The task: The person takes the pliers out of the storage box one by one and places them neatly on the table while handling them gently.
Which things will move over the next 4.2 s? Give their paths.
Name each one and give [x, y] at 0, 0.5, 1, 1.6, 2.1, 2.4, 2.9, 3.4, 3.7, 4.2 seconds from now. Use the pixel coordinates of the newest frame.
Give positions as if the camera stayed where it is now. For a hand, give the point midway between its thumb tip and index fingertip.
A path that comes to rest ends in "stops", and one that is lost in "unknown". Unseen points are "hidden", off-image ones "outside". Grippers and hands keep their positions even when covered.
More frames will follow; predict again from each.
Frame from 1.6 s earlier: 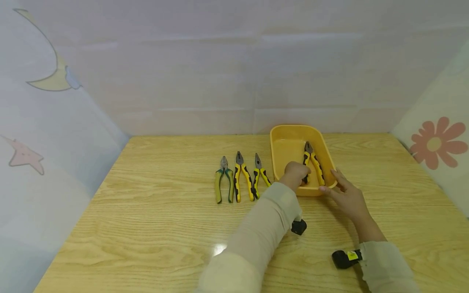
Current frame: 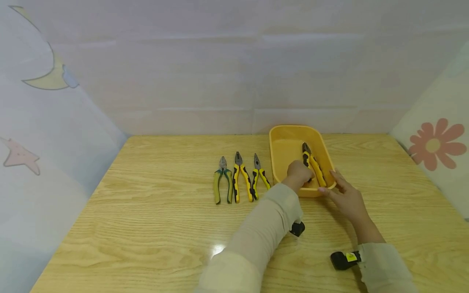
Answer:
yellow and black combination pliers: hidden [310, 161] [307, 158] [304, 150] [302, 146] [300, 147] [296, 150] [292, 153] [286, 156] [275, 160]

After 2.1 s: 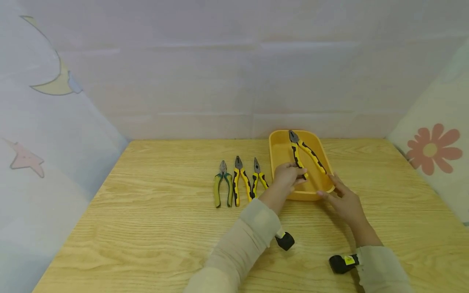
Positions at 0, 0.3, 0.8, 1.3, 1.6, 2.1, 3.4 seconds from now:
yellow and black combination pliers: [301, 150] [299, 151] [295, 154] [291, 156] [285, 159] [275, 163] [252, 172]
left hand: [310, 167] [307, 168] [301, 172] [296, 176] [289, 179] [277, 182] [254, 191]

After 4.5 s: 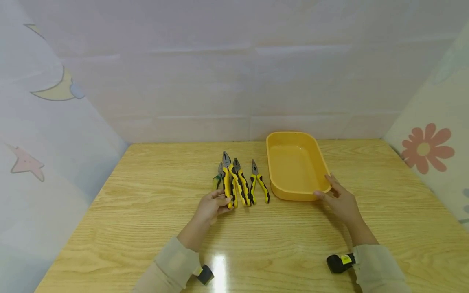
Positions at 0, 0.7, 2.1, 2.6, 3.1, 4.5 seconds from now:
yellow and black combination pliers: [230, 175] [219, 176] [201, 180] stops
left hand: [232, 195] [221, 196] [202, 200] [198, 199] stops

